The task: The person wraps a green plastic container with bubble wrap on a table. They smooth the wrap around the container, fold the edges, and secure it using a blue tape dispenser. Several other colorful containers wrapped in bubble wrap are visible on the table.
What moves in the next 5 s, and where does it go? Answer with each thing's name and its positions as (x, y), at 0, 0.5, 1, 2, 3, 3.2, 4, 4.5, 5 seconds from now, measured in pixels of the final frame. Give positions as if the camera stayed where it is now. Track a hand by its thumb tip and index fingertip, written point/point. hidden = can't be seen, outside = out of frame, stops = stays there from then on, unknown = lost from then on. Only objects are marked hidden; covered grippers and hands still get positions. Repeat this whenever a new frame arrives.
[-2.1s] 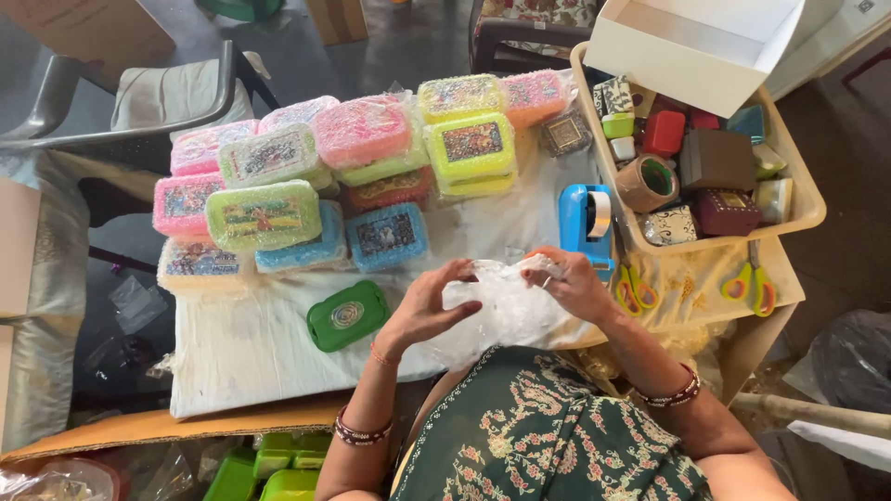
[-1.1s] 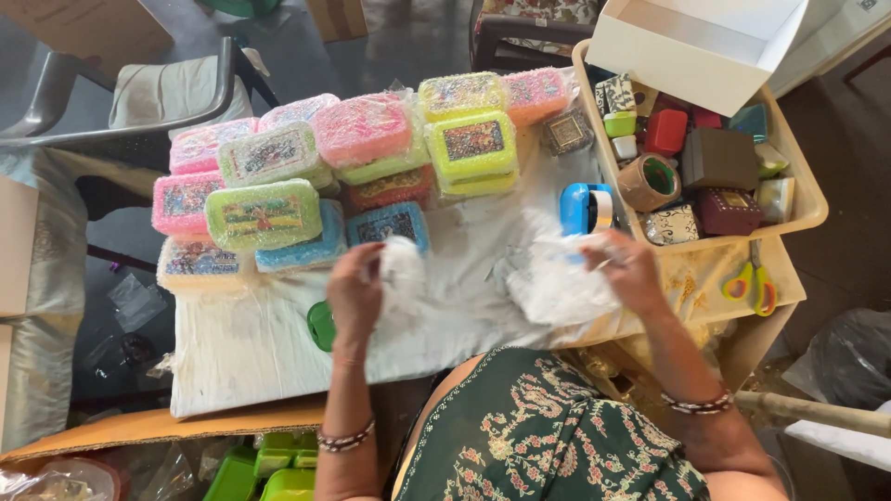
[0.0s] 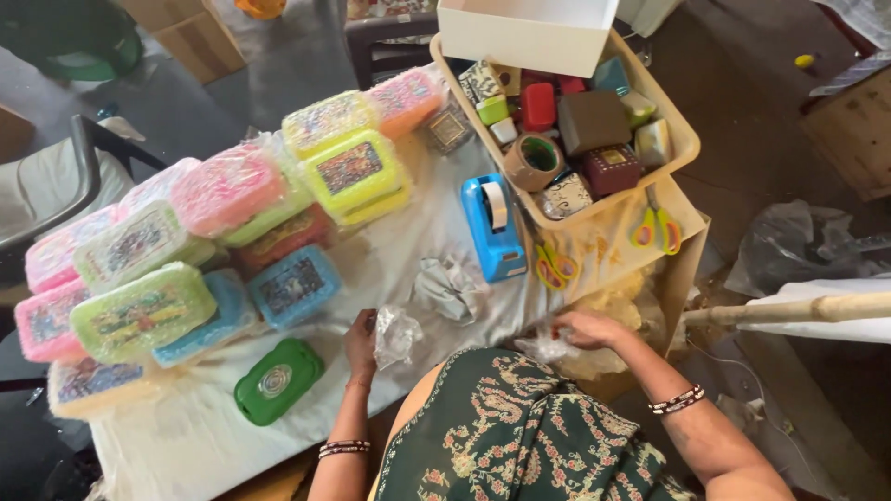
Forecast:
clear bubble wrap pouch: (397, 335) (399, 335) (398, 343) (398, 342) (365, 332) (364, 333) (387, 343) (374, 322) (382, 311)
left hand: (381, 317)/(375, 310) (378, 320)/(373, 317) (381, 331)/(372, 330) (370, 324)/(365, 325) (329, 350)/(316, 341) (349, 347)/(322, 329) (363, 355)/(348, 344) (401, 360)/(383, 347) (403, 367)/(383, 359)
right hand: (569, 337)/(552, 330) (633, 271)/(635, 265) (578, 300)/(579, 289) (726, 256)/(723, 254) (389, 293)/(379, 284) (384, 296)/(380, 292) (395, 306)/(387, 292) (382, 297)/(376, 278) (397, 271)/(403, 252)

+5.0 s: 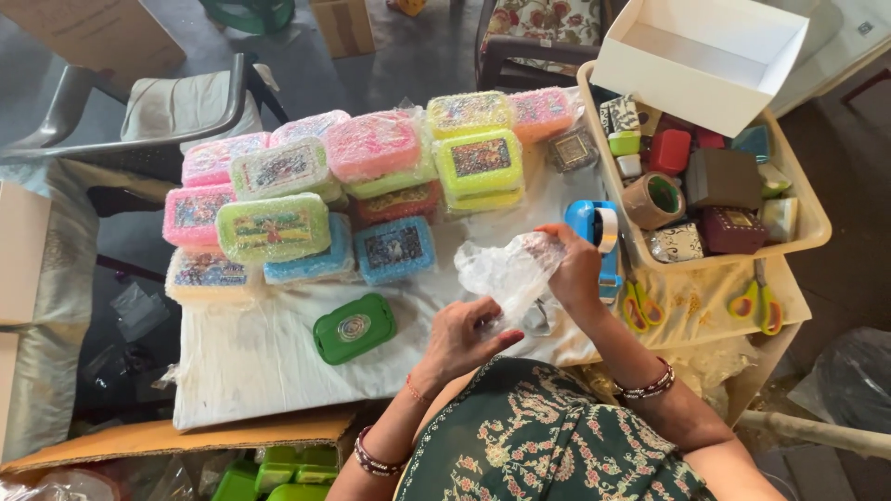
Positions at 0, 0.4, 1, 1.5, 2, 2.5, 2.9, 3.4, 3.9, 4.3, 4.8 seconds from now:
clear bubble wrap pouch: (508, 276) (499, 314) (500, 318) (512, 308) (518, 285) (514, 304) (495, 323) (483, 317) (478, 308) (496, 313) (492, 303)
left hand: (516, 332)/(497, 319) (500, 293)/(478, 262) (489, 291)/(485, 290) (493, 335)/(492, 322) (447, 330)/(446, 327) (429, 315)/(437, 295) (507, 306)/(496, 263) (457, 287)/(440, 287) (440, 272)/(432, 243) (456, 298)/(466, 288) (390, 276)/(390, 274)
right hand: (531, 244)/(542, 228) (502, 276)/(509, 254) (502, 287)/(505, 272) (525, 249)/(534, 250) (582, 216)/(577, 227) (597, 215)/(591, 224) (530, 250)/(523, 261) (517, 320)/(519, 302) (538, 278)/(533, 270) (532, 270)/(527, 260) (577, 238)/(570, 235)

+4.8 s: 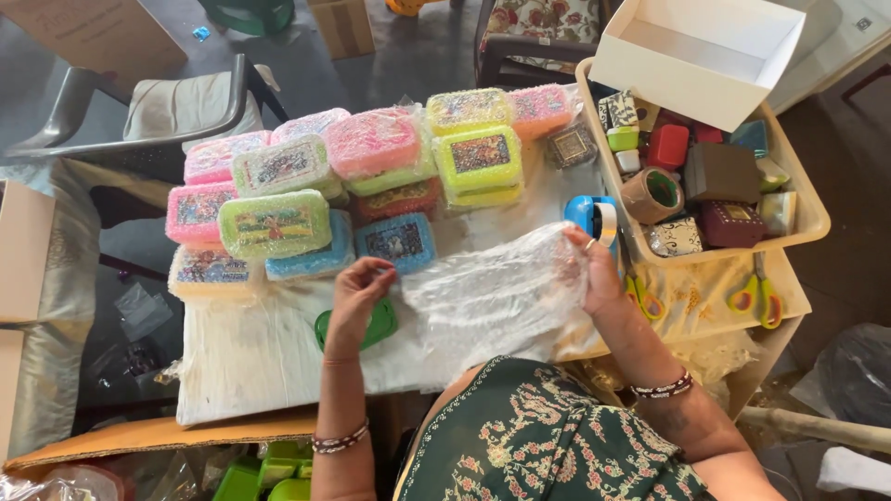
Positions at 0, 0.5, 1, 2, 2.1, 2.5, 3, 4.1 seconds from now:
clear bubble wrap pouch: (490, 296) (484, 318) (483, 318) (470, 316) (470, 316) (467, 308) (480, 316) (468, 309)
left hand: (388, 270)/(388, 268) (495, 291)/(469, 235) (472, 271)/(479, 285) (457, 288)/(450, 276) (465, 293)/(456, 267) (447, 277)/(447, 267) (451, 279)/(453, 278) (383, 257)/(382, 235)
right hand: (574, 231)/(567, 228) (519, 258)/(512, 258) (515, 281)/(505, 280) (515, 299)/(516, 274) (511, 298)/(513, 277) (516, 292)/(515, 275) (525, 273)/(523, 260) (525, 264)/(524, 261)

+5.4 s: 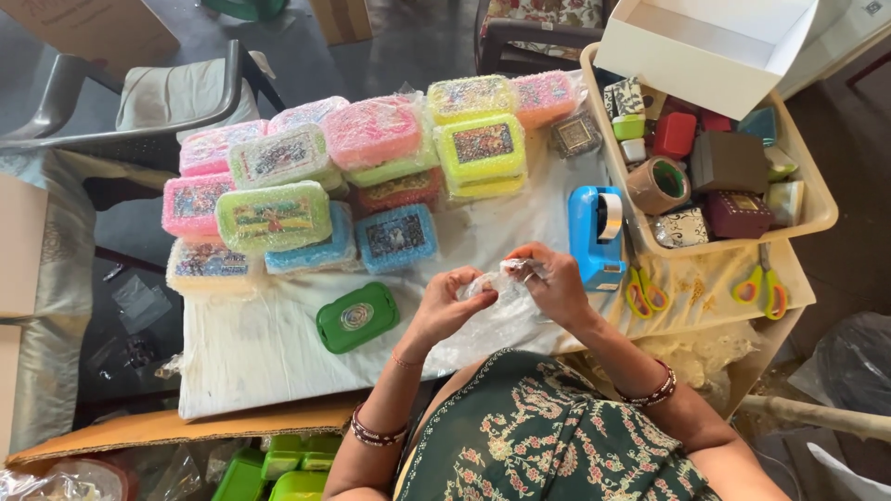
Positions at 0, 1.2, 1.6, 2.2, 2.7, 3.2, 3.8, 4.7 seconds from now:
left hand: (494, 295)/(490, 295) (489, 290)/(490, 292) (496, 279)/(481, 267) (483, 282)/(479, 277) (490, 279)/(487, 269) (486, 275)/(482, 278) (497, 290)/(481, 253) (490, 277)/(485, 275)
right hand: (517, 270)/(510, 259) (508, 277)/(505, 270) (510, 270)/(511, 264) (499, 276)/(504, 278) (502, 278)/(507, 272) (500, 288)/(495, 279) (502, 284)/(513, 282) (503, 279)/(501, 267)

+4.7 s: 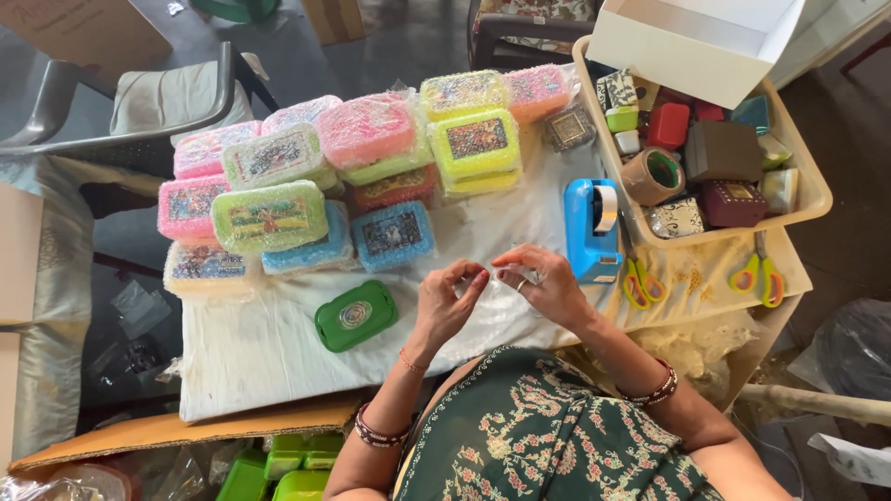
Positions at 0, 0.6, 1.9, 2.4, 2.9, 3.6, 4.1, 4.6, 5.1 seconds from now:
clear bubble wrap pouch: (487, 317) (474, 319) (480, 312) (479, 316) (467, 328) (474, 318) (470, 311) (452, 314) (471, 302)
left hand: (485, 275)/(480, 273) (467, 257)/(465, 266) (462, 255)/(462, 263) (485, 280)/(487, 289) (495, 289)/(489, 289) (494, 282)/(488, 282) (461, 278)/(460, 284) (441, 282)/(437, 288) (448, 273)/(440, 281)
right hand: (498, 277)/(496, 265) (504, 281)/(507, 277) (537, 284)/(539, 280) (533, 268)/(529, 254) (502, 293)/(493, 270) (518, 260)/(516, 256) (535, 242)/(535, 238) (548, 234)/(548, 231) (568, 238)/(567, 236)

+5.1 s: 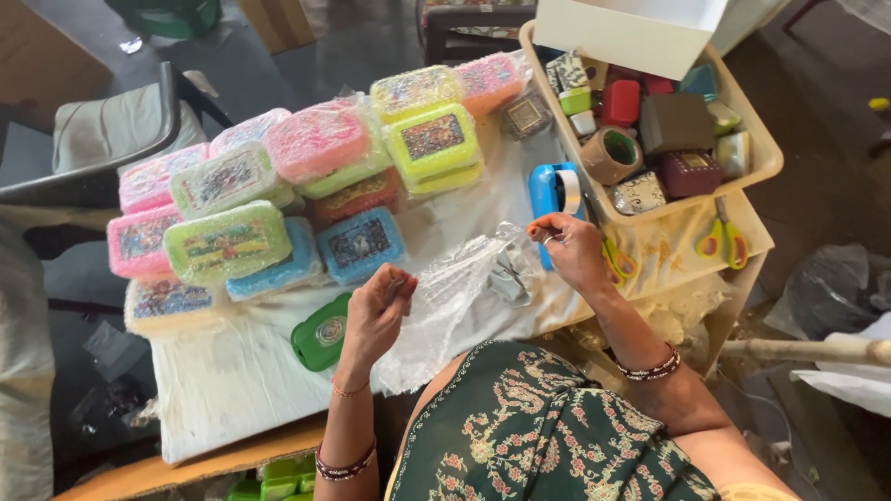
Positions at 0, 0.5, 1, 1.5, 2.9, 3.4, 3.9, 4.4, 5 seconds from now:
clear bubble wrap pouch: (443, 306) (420, 286) (350, 292) (389, 298) (473, 324) (464, 325) (434, 325) (420, 343) (418, 335)
small shiny scrap of clear tape: (512, 234) (609, 223) hidden hidden (793, 277) stops
left hand: (414, 281)/(408, 289) (362, 280)/(366, 265) (373, 252)/(373, 257) (405, 253)/(404, 257) (520, 299)/(530, 285) (451, 306)/(445, 298) (413, 312)/(404, 301) (418, 308)/(423, 315) (406, 295)/(404, 294)
right hand: (532, 229)/(531, 227) (628, 217)/(623, 212) (708, 264)/(712, 263) (724, 230)/(728, 226) (560, 273)/(556, 229) (493, 307)/(487, 302) (477, 289)/(481, 283) (436, 315)/(436, 306) (433, 303)/(439, 299)

